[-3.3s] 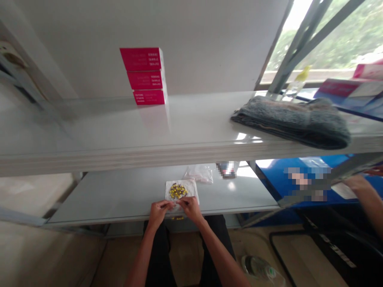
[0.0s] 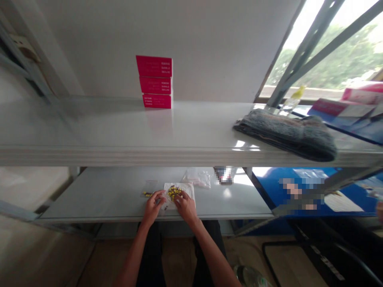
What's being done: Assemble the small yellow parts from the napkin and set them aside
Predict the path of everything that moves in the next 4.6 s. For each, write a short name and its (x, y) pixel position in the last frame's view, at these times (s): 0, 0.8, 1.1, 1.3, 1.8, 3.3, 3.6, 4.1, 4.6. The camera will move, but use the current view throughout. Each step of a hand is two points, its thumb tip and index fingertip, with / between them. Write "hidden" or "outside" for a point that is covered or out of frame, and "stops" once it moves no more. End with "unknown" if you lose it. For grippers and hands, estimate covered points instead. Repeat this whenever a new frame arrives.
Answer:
right hand: (176, 200)/(173, 199) (169, 198)/(167, 200) (174, 196)/(170, 196) (172, 199)/(169, 200) (172, 194)/(169, 195) (169, 196)/(167, 197) (176, 195)/(173, 196) (175, 197)/(172, 200) (173, 193)/(169, 194)

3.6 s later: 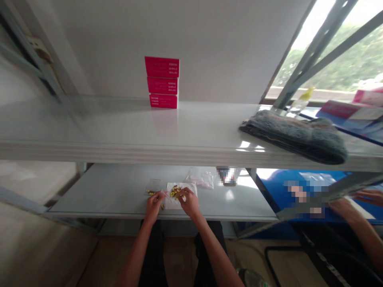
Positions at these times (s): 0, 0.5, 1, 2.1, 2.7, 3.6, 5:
small clear zip bag: (163, 201) (164, 202) (164, 203) (164, 202) (173, 208) (174, 210) (172, 206)
left hand: (164, 194)/(167, 194) (167, 195)/(169, 195) (169, 196)/(169, 192) (166, 194)/(167, 190) (169, 198)/(169, 202) (172, 199)/(171, 201) (169, 197)/(169, 199)
right hand: (179, 195)/(175, 195) (177, 197)/(174, 199) (176, 192)/(172, 193) (172, 196)/(170, 198) (174, 198)/(177, 198) (174, 200)/(173, 203) (175, 198)/(175, 203)

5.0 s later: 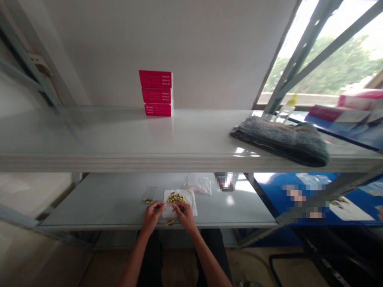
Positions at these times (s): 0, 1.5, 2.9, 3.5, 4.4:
small clear zip bag: (169, 214) (169, 215) (152, 195) stops
small clear zip bag: hidden hidden (176, 198) (172, 211) (162, 211)
left hand: (166, 205)/(166, 207) (167, 205)/(169, 208) (168, 199)/(169, 201) (171, 206)/(171, 200) (167, 202)/(166, 198)
right hand: (173, 206)/(172, 211) (174, 204)/(172, 215) (183, 196)/(179, 197) (181, 203)/(178, 202) (180, 201)/(176, 200)

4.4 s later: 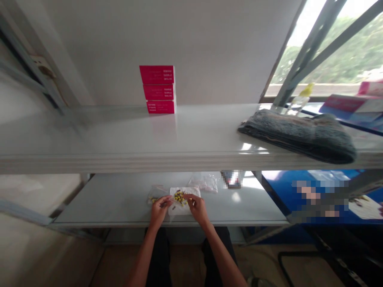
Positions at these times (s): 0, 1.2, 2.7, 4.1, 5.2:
right hand: (186, 199)/(181, 198) (180, 202)/(178, 203) (187, 202)/(183, 201) (191, 200)/(189, 201) (192, 198)/(189, 196)

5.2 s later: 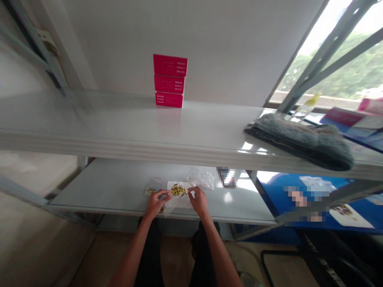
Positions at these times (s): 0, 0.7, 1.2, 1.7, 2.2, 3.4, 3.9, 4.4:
small clear zip bag: (164, 203) (165, 204) (166, 204) (173, 206) stops
left hand: (170, 196)/(170, 192) (171, 197)/(171, 192) (171, 196)/(171, 192) (170, 196)/(170, 197) stops
right hand: (188, 192)/(186, 191) (178, 195)/(177, 197) (175, 199)/(172, 201) (176, 196)/(175, 196) (174, 197)/(173, 199) (176, 198)/(177, 201) stops

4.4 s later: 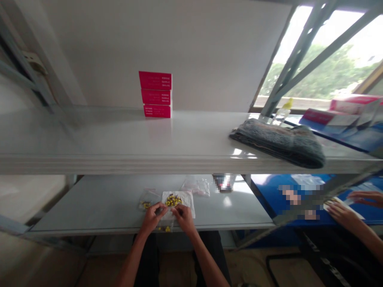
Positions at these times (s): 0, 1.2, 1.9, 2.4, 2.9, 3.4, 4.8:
small clear zip bag: (168, 220) (167, 210) (150, 200) stops
small clear zip bag: hidden hidden (177, 188) (171, 212) (172, 215) (167, 216) (159, 214)
left hand: (167, 208)/(167, 211) (162, 199)/(163, 203) (161, 205)/(162, 197) (165, 206)/(165, 203) (169, 209)/(168, 202) (169, 211)/(169, 204) (163, 206)/(162, 199)
right hand: (172, 209)/(173, 216) (177, 205)/(174, 214) (181, 187)/(178, 189) (180, 204)/(177, 204) (178, 205)/(175, 205) (170, 208)/(167, 209) (168, 202)/(165, 205)

